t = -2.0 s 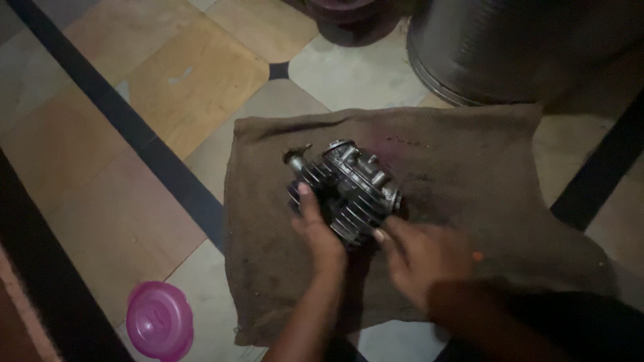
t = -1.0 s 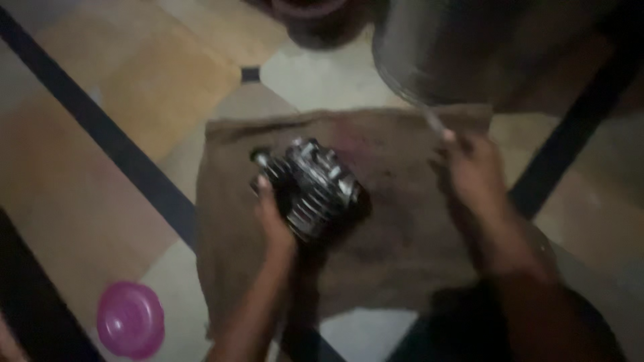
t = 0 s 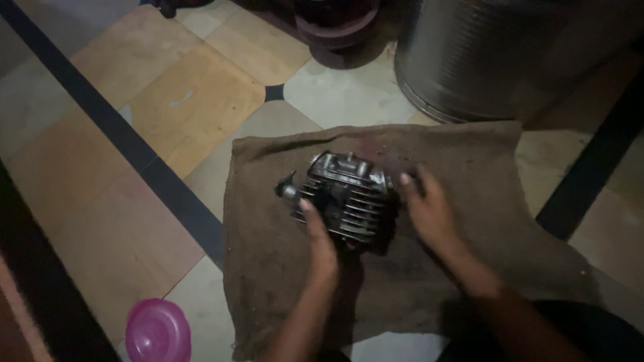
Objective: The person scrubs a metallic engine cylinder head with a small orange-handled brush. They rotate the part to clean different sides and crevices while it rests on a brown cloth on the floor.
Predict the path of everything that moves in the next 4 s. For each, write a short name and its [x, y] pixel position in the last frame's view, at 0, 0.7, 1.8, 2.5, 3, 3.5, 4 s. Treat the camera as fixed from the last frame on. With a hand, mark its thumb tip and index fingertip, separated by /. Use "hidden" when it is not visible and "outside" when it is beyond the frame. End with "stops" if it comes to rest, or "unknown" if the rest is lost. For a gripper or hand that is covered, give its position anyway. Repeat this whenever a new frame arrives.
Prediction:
finned metal engine cylinder head: [342, 199] [352, 195] [357, 196] [359, 197] [355, 201] [354, 207] [358, 206]
orange-handled scraping tool: [416, 185] [458, 190] [467, 206] [460, 221] [457, 213] [459, 253] [443, 247]
left hand: [303, 207]/[328, 205] [320, 203]/[326, 201] [322, 207]/[344, 202] [325, 206]/[326, 205] [319, 210]/[319, 208] [313, 215]/[327, 211] [318, 212]/[327, 207]
right hand: [403, 175]/[413, 164] [403, 217]/[412, 207] [411, 225]/[419, 223] [409, 225]/[408, 216] [411, 231]/[409, 219] [400, 253]/[405, 248] [391, 246]/[395, 245]

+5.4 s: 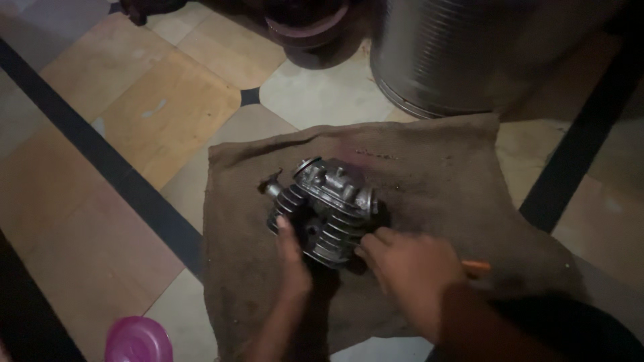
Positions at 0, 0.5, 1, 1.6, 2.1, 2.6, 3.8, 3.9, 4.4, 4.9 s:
orange-handled scraping tool: [423, 258] [414, 255] [388, 268] [372, 273] [378, 283] [412, 243] [415, 256] [427, 247] [427, 232] [409, 242]
left hand: [278, 220]/[298, 207] [281, 218]/[291, 211] [279, 215]/[303, 201] [276, 219]/[307, 208] [286, 213]/[310, 189] [279, 212]/[301, 202] [278, 218]/[297, 202] [274, 218]/[295, 200] [280, 217]/[299, 203] [285, 236]/[296, 227]
right hand: [364, 261]/[369, 256] [357, 258]/[360, 254] [353, 258]/[358, 256] [344, 268]/[341, 265] [335, 267]/[337, 261] [363, 244]/[367, 237] [350, 264]/[359, 269] [376, 239]/[374, 233] [369, 254]/[368, 248] [356, 248]/[361, 251]

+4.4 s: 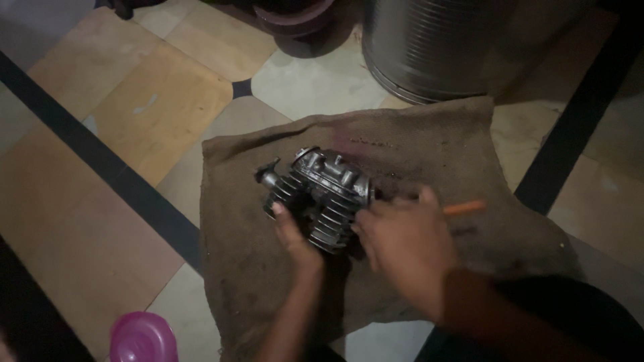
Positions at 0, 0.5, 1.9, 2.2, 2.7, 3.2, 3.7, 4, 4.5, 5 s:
finned metal engine cylinder head: [321, 199] [319, 203] [313, 214] [317, 212] [312, 208] [316, 201] [305, 206] [308, 209] [314, 196] [302, 180]
orange-handled scraping tool: [423, 215] [404, 226] [393, 222] [398, 222] [426, 225] [414, 232] [361, 225] [394, 169] [366, 157] hidden
left hand: [275, 208]/[295, 193] [281, 226]/[292, 217] [271, 237]/[287, 214] [280, 238]/[295, 206] [271, 227]/[292, 195] [275, 218]/[288, 210] [267, 226]/[281, 202] [264, 227]/[276, 202] [282, 209]/[285, 203] [296, 196]/[286, 188]
right hand: [365, 240]/[364, 234] [352, 235]/[357, 237] [342, 236]/[351, 233] [349, 232]/[365, 233] [370, 224]/[377, 226] [359, 241]/[362, 235] [316, 226]/[327, 237] [372, 168]/[389, 166] [359, 152]/[350, 157] [343, 158]/[334, 156]

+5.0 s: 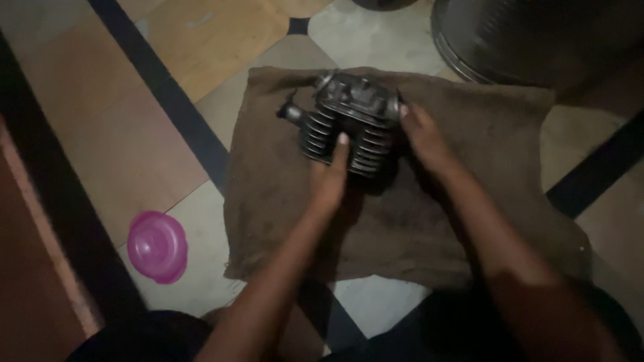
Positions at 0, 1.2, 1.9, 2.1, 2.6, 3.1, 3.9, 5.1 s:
finned metal engine cylinder head: [350, 124] [355, 110] [353, 109] [353, 107] [350, 106] [353, 108] [355, 99] [324, 107]
orange-handled scraping tool: hidden [419, 130] [422, 134] [418, 137] [438, 133] [445, 125] [437, 125] [408, 152]
left hand: [343, 138]/[331, 129] [371, 159]/[314, 83] [374, 156]/[311, 80] [372, 155]/[310, 81] [370, 154]/[309, 83] [370, 157]/[309, 85] [370, 155]/[313, 85] [293, 113]/[298, 120]
right hand: [400, 109]/[388, 107] [409, 126]/[403, 121] [413, 126]/[421, 124] [408, 124]/[415, 131] [411, 142]/[408, 130] [414, 134]/[409, 125] [415, 140]/[409, 128] [394, 145]/[389, 138]

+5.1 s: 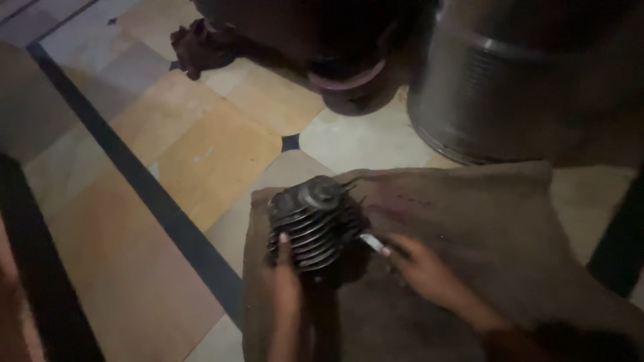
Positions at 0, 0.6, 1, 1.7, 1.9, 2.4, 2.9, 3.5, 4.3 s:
finned metal engine cylinder head: [312, 223] [307, 225] [309, 227] [314, 232] [314, 232] [318, 229] [324, 237] [312, 248] [304, 238]
orange-handled scraping tool: [401, 255] [399, 246] [414, 251] [414, 250] [412, 249] [413, 250] [424, 247] [420, 252] [411, 256]
left hand: [283, 236]/[290, 238] [278, 238]/[279, 239] [280, 238]/[280, 241] [289, 240]/[286, 239] [289, 240]/[285, 239] [296, 237]/[285, 238] [297, 242]/[285, 241] [285, 270]/[276, 264] [276, 257]/[285, 256]
right hand: [385, 251]/[379, 243] [387, 247]/[391, 229] [393, 259]/[386, 243] [371, 271]/[366, 251] [369, 273]/[364, 252] [363, 271]/[359, 256] [393, 247]/[399, 246] [387, 253]/[395, 250] [382, 253]/[399, 237]

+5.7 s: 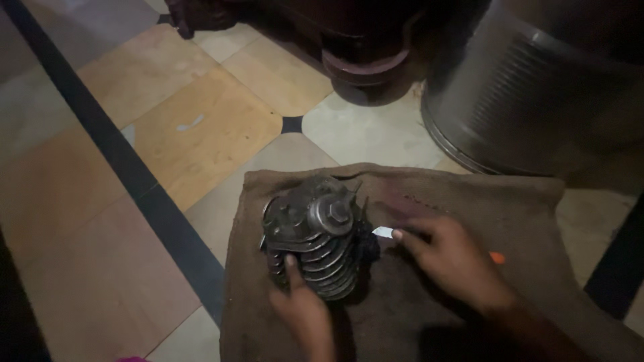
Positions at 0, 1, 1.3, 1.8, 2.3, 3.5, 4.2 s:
finned metal engine cylinder head: [315, 236] [317, 235] [317, 236] [314, 232] [315, 218] [311, 218] [311, 223]
orange-handled scraping tool: [431, 242] [428, 247] [422, 253] [401, 240] [395, 245] [410, 234] [403, 221]
left hand: [288, 256]/[293, 254] [291, 257]/[296, 254] [289, 255]/[293, 253] [287, 251]/[295, 261] [292, 243]/[295, 249] [284, 240]/[280, 242] [287, 242]/[286, 248]
right hand: [394, 231]/[401, 225] [375, 265]/[377, 254] [369, 260]/[370, 248] [398, 244]/[390, 224] [383, 238]/[383, 225] [403, 214]/[404, 227] [398, 227]/[395, 219]

